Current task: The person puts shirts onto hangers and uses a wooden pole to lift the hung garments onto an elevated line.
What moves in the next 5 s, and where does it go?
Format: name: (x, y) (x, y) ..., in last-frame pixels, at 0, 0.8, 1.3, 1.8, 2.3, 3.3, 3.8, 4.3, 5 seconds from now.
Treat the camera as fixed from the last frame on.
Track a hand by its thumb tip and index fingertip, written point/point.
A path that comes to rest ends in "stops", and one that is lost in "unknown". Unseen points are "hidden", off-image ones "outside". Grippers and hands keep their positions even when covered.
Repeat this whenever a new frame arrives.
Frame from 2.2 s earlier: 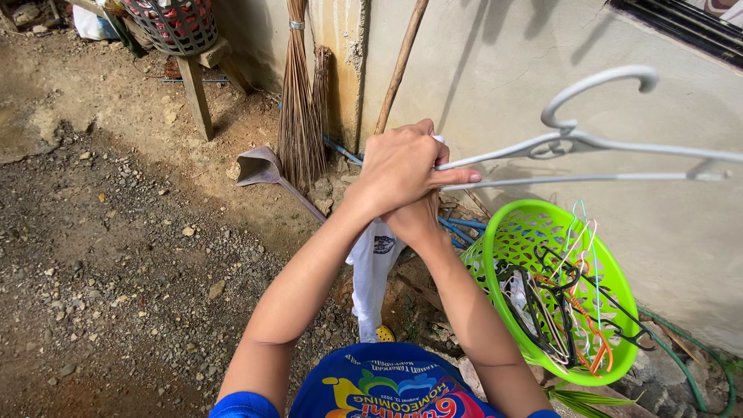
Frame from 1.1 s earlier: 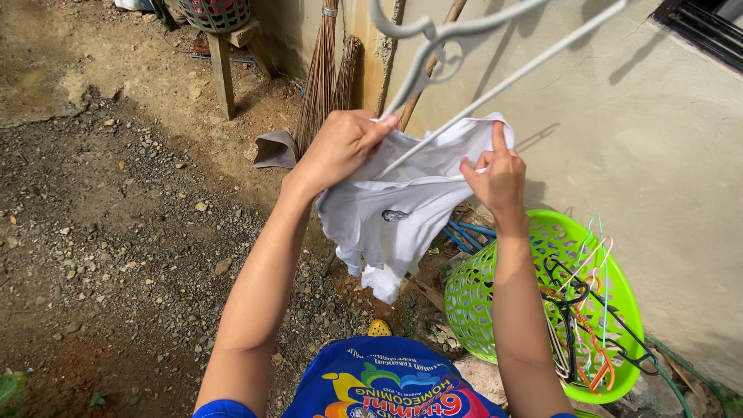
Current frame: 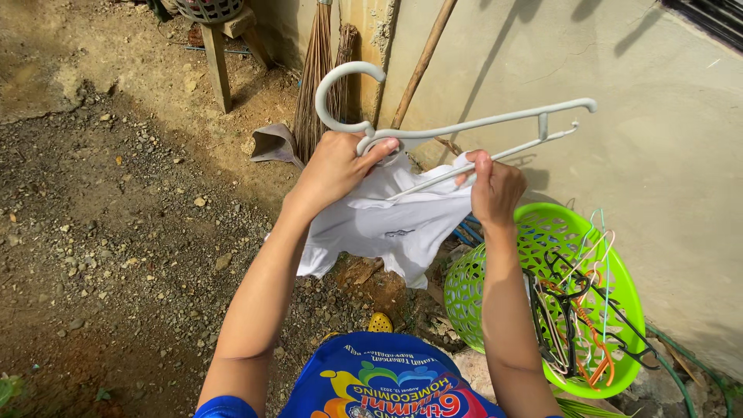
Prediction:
white T-shirt with dark logo: (383, 218) (353, 218) (305, 204) (319, 209) (325, 218) (282, 198) (288, 241) (271, 237) (177, 205)
light gray plastic hanger: (389, 157) (354, 156) (307, 125) (315, 135) (320, 155) (225, 133) (280, 186) (221, 184) (116, 134)
left hand: (395, 144)/(379, 154) (368, 158)/(338, 160) (313, 120)/(279, 119) (321, 132)/(279, 154) (334, 160)/(297, 178) (241, 122)/(216, 125) (296, 184)/(243, 194) (235, 180)/(202, 197) (125, 121)/(100, 135)
right hand: (484, 150)/(473, 161) (540, 135)/(536, 130) (484, 93)/(478, 84) (477, 78)/(483, 84) (482, 63)/(475, 67) (459, 89)/(456, 110) (415, 149)/(416, 155) (428, 155)/(412, 163) (371, 133)/(368, 122)

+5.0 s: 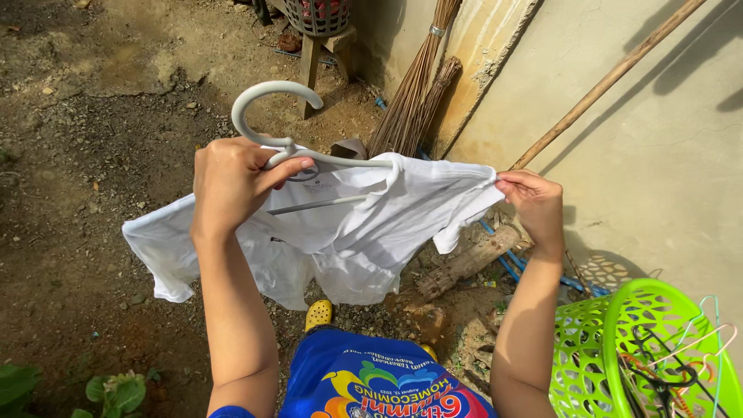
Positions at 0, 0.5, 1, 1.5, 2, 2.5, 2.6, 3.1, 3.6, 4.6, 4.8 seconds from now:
white T-shirt with dark logo: (319, 232) (291, 210) (374, 192) (389, 195) (398, 177) (364, 64) (367, 35) outside (381, 37) (290, 49) (263, 24)
light gray plastic hanger: (296, 168) (306, 164) (413, 124) (457, 120) (472, 80) outside outside outside outside outside outside
long wooden pole: (604, 87) (604, 87) (604, 87) (604, 87) (604, 87) (604, 87) (604, 87) (589, 39) (577, 85) (353, 59) (378, 45)
left hand: (308, 158)/(281, 167) (318, 161)/(296, 151) (280, 122)/(265, 113) (310, 129)/(299, 103) (401, 87)/(374, 67) outside outside outside outside outside outside
right hand: (498, 182)/(497, 171) (364, 175)/(377, 174) (440, 138)/(474, 150) (489, 134)/(514, 142) (495, 91)/(522, 103) (575, 89)/(620, 81) (585, 86)/(636, 84) (578, 60)/(577, 76) (512, 214)/(522, 221) (387, 41)/(363, 71) (397, 63)/(394, 88)

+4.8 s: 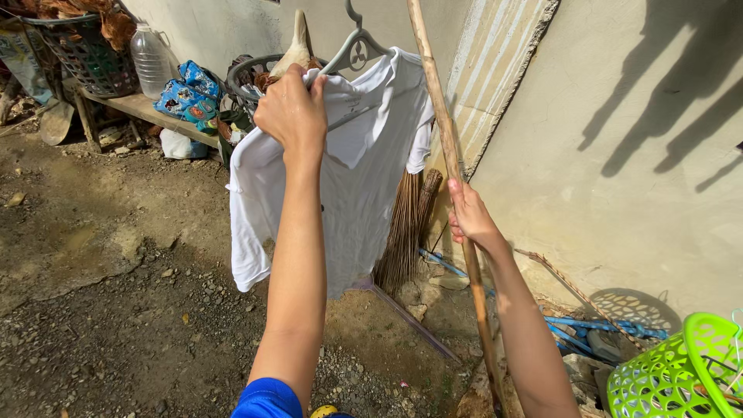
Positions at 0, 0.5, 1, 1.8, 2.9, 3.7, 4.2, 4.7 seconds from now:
white T-shirt with dark logo: (337, 174) (309, 117) (323, 129) (286, 25) outside outside outside hidden
light gray plastic hanger: (358, 55) (314, 5) outside hidden hidden hidden hidden hidden
long wooden pole: (455, 180) (395, 160) (403, 148) (494, 138) outside outside (516, 70) (553, 103)
left hand: (323, 78)/(303, 78) (291, 30)/(273, 36) (332, 18)/outside outside outside outside (514, 95)/(522, 89) (520, 163)/(518, 168)
right hand: (451, 181)/(446, 198) (441, 276)/(441, 277) (437, 261)/(439, 264) (477, 288)/(477, 281) outside outside outside (555, 94)/(585, 59)

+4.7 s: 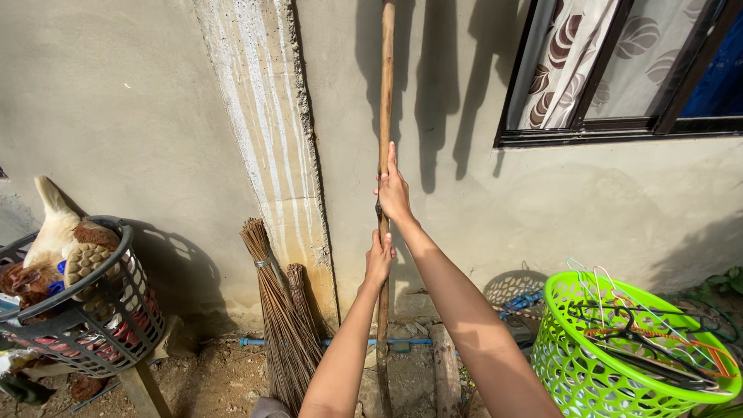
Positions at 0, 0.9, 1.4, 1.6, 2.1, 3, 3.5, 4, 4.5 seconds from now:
long wooden pole: (384, 174) (335, 330) stops
bunch of assorted hangers: (639, 337) (639, 337) (605, 326) (598, 340) (611, 342) (614, 318) (618, 306) (609, 314) (621, 304)
left hand: (388, 232)/(387, 235) (431, 274)/(410, 251) (534, 328)/(538, 320) (540, 339)/(540, 336) (507, 346)/(500, 346) (549, 359)/(539, 359) (548, 347)/(531, 342) outside outside/(522, 413)
right hand: (387, 172)/(393, 141) (422, 250)/(432, 233) (548, 328)/(543, 320) (553, 365)/(551, 352) (593, 368)/(576, 351) (598, 333)/(601, 329) (601, 343)/(601, 336) (601, 350)/(602, 355) (607, 344)/(601, 337)

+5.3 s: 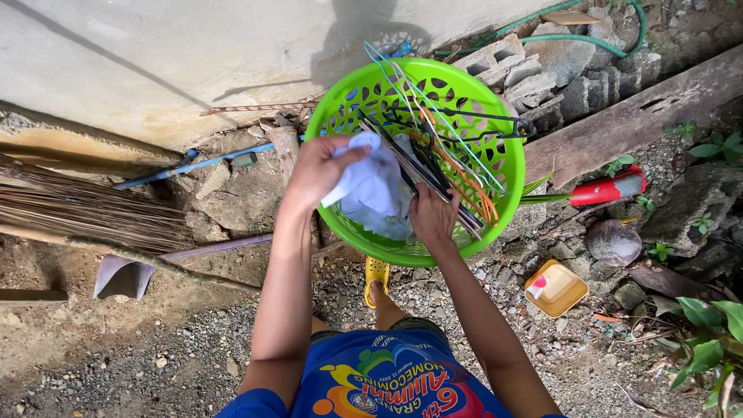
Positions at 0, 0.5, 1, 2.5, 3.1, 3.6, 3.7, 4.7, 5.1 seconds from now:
pale lavender shirt: (366, 176) (343, 142) (323, 138) (209, 383) (190, 372) (218, 368) (215, 387) (154, 416) outside
black plastic hanger: (420, 168) (448, 104) outside (192, 103) (103, 182) (44, 159) (34, 170) outside (165, 256)
bunch of assorted hangers: (441, 163) (427, 200) stops
left hand: (363, 154)/(369, 148) (270, 65)/(285, 14) (80, 64)/(91, 44) (185, 278)/(186, 270) (168, 256)/(178, 253) (184, 292)/(221, 272) (164, 307)/(196, 283) (142, 353)/(170, 327) (97, 374)/(132, 348)
right hand: (418, 199)/(419, 191) (448, 195)/(451, 192) (434, 97)/(445, 64) (250, 215)/(273, 199) (220, 272)/(220, 257) (169, 221)/(170, 212) (188, 238)/(188, 224) (137, 293)/(106, 250) (238, 314)/(242, 300)

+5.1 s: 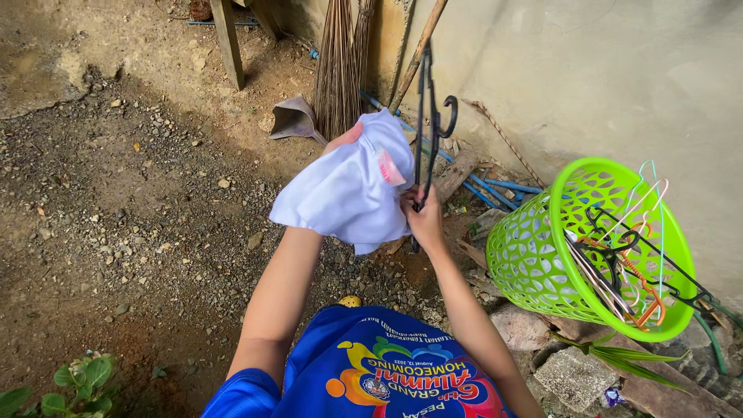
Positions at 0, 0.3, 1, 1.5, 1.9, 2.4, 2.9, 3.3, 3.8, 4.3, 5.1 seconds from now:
pale lavender shirt: (354, 188) (338, 169) (306, 169) (345, 167) (358, 170) (387, 201) (404, 187) (374, 190) (353, 191) (342, 219) (332, 204)
black plastic hanger: (430, 125) (392, 122) (479, 122) (551, 72) (465, 66) (454, 35) (491, 42) (544, 46) (500, 99) (375, 95) (386, 137)
left hand: (349, 126)/(376, 138) (318, 117)/(346, 116) (267, 148)/(273, 133) (290, 111)/(298, 107) (395, 124)/(410, 136) (276, 182)/(316, 158) (358, 211)/(343, 192) (353, 169)/(365, 169) (356, 125)/(374, 144) (348, 110)/(327, 123) (357, 145)/(330, 150)
right hand: (400, 197)/(416, 193) (359, 213)/(378, 190) (390, 191)/(420, 174) (461, 165)/(498, 150) (414, 173)/(434, 159) (433, 135)/(444, 134) (453, 118)/(470, 120) (433, 123)/(473, 108) (418, 138)/(417, 129) (355, 200)/(353, 186) (395, 173)/(437, 153)

